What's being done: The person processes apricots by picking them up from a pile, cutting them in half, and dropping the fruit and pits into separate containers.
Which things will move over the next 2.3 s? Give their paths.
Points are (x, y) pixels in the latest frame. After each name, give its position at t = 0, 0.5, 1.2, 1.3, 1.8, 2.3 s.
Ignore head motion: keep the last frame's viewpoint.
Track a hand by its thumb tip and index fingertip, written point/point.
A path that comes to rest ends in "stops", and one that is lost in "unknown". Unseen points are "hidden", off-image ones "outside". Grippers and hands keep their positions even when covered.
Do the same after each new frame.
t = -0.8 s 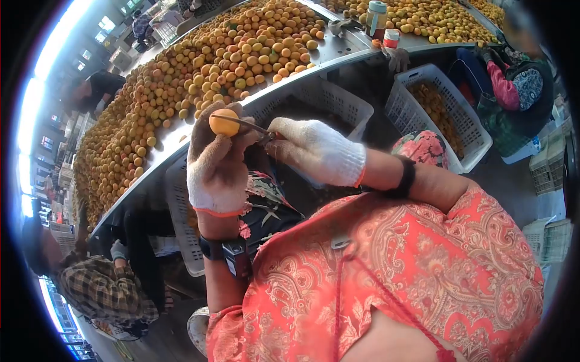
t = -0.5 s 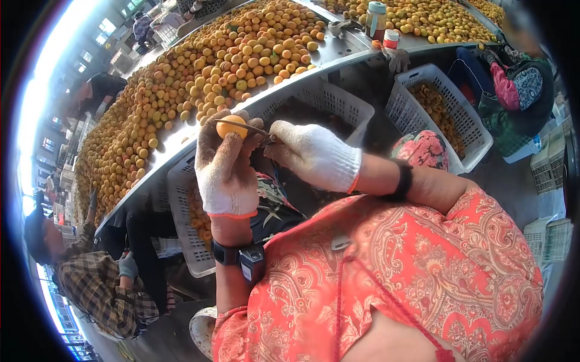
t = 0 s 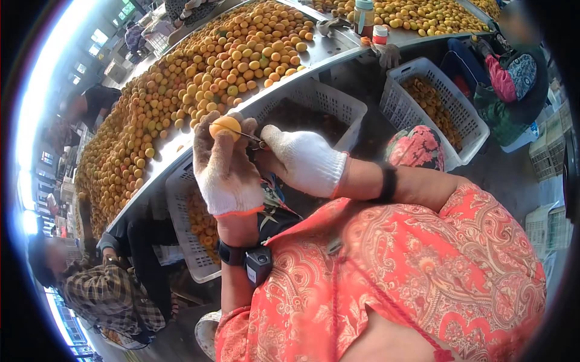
small paring knife: (250, 138) (257, 136) (272, 100) (268, 103) (259, 125) (211, 117)
orange apricot: (225, 129) (246, 129) (254, 143) (255, 145) (261, 155) (221, 175)
left hand: (213, 133)/(219, 114) (222, 131)/(237, 115) (278, 147)/(269, 123) (279, 147)/(269, 124) (246, 165)/(245, 145) (201, 182)/(209, 177)
right hand: (262, 158)/(266, 140) (269, 153)/(271, 134) (269, 132)/(271, 139) (269, 136)/(272, 142) (257, 132)/(252, 135) (222, 145)/(215, 142)

